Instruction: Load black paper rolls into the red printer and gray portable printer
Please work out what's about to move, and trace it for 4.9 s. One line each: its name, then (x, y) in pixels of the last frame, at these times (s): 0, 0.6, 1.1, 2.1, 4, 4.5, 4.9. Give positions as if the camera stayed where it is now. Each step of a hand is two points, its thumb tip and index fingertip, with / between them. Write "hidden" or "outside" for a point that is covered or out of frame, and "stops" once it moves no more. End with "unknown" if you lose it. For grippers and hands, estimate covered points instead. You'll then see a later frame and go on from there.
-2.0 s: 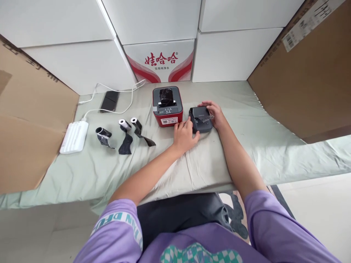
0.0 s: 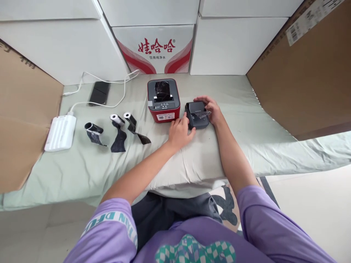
black paper roll with wide tail: (117, 121) (117, 121) (117, 121) (117, 121) (117, 121) (116, 126) (96, 97)
right hand: (204, 108)/(199, 100) (203, 102)/(199, 99) (204, 98)/(200, 95) (201, 98)/(203, 96) unknown

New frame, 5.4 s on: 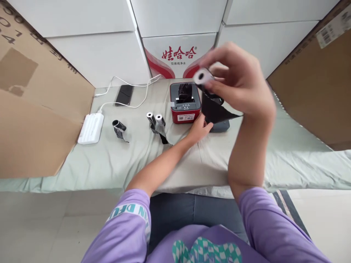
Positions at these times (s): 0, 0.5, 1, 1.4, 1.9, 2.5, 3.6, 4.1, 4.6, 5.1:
black paper roll with wide tail: (205, 79) (216, 107) (214, 110) (215, 113) stops
left hand: (211, 123)/(212, 115) (210, 124)/(210, 119) (209, 124)/(210, 119) (210, 126)/(213, 122) (208, 125)/(213, 119) (203, 127)/(213, 113) (204, 127)/(206, 115) (204, 125)/(207, 117) (204, 125)/(207, 114) (204, 124)/(211, 108)
right hand: (203, 83)/(201, 71) (216, 107)/(210, 104) (214, 110)/(209, 106) (220, 87)/(219, 84) (215, 112)/(216, 103) (216, 115)/(216, 108) (220, 95)/(218, 101) (224, 89)/(215, 100) stops

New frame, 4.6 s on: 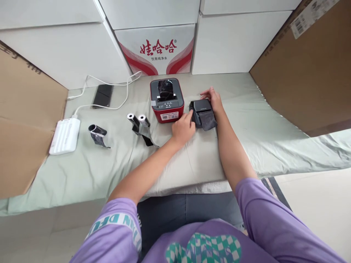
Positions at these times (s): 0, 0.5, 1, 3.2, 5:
black paper roll with white inside: (144, 123) (144, 123) (144, 123) hidden (193, 80)
black paper roll with wide tail: (200, 109) (200, 109) (200, 109) (95, 109) (117, 133)
left hand: (190, 122)/(192, 110) (190, 121)/(195, 104) (191, 123)/(193, 103) (192, 122)/(194, 104) (193, 121)/(195, 108)
right hand: (208, 82)/(200, 96) (207, 83)/(200, 95) (210, 100)/(211, 101) (110, 111)/(95, 108) (191, 88)/(202, 76)

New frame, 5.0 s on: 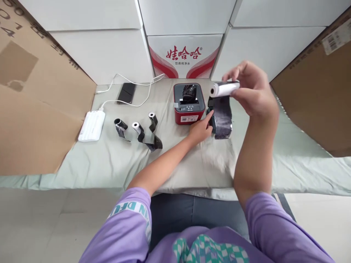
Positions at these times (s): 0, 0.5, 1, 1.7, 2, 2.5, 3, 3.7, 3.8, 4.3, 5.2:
black paper roll with white inside: (225, 89) (223, 108) (221, 109) (219, 110) (218, 112) (218, 114) hidden hidden hidden hidden hidden
left hand: (210, 127)/(214, 114) (209, 127)/(214, 111) (209, 127)/(213, 111) (208, 128)/(212, 112) (209, 128)/(210, 111) (208, 128)/(210, 111) (209, 125)/(211, 110) (213, 125)/(216, 115) (215, 127)/(216, 115) (219, 133)/(209, 111) (219, 131)/(205, 114)
right hand: (223, 96)/(234, 86) (223, 110)/(227, 105) (222, 110)/(226, 105) (219, 111)/(223, 105) (220, 113)/(222, 111) (233, 100)/(224, 96) (223, 113)/(219, 105) (222, 114)/(219, 106) (222, 110)/(220, 107) (229, 103)/(222, 107) (228, 101)/(221, 107)

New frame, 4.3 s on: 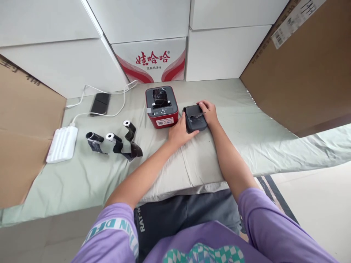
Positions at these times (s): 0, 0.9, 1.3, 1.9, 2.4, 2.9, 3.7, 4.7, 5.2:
left hand: (197, 131)/(184, 111) (196, 129)/(182, 114) (194, 124)/(182, 113) (188, 119)/(183, 115) (190, 120)/(187, 114) (145, 109)/(142, 116) (153, 112)/(143, 113) (150, 113)/(146, 114) (151, 111)/(145, 114)
right hand: (199, 101)/(196, 106) (199, 99)/(196, 105) (199, 100)/(196, 105) (198, 100)/(196, 106) (198, 100)/(196, 106) (198, 101)/(197, 106) (198, 101)/(196, 105) (165, 90)/(165, 92) (149, 105)/(155, 107)

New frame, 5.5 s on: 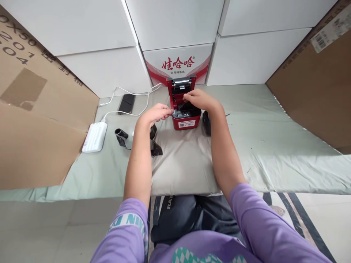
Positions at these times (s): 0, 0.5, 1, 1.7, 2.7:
black paper roll: (185, 107) (182, 107) (184, 110) (174, 95) (118, 114)
left hand: (175, 114)/(169, 115) (174, 113)/(169, 116) (174, 114)/(169, 116) (172, 92)/(170, 91) (120, 116)/(119, 105)
right hand: (183, 97)/(183, 104) (184, 108)/(181, 106) (183, 109)/(182, 109) (172, 100)/(168, 86) (181, 91)/(172, 73)

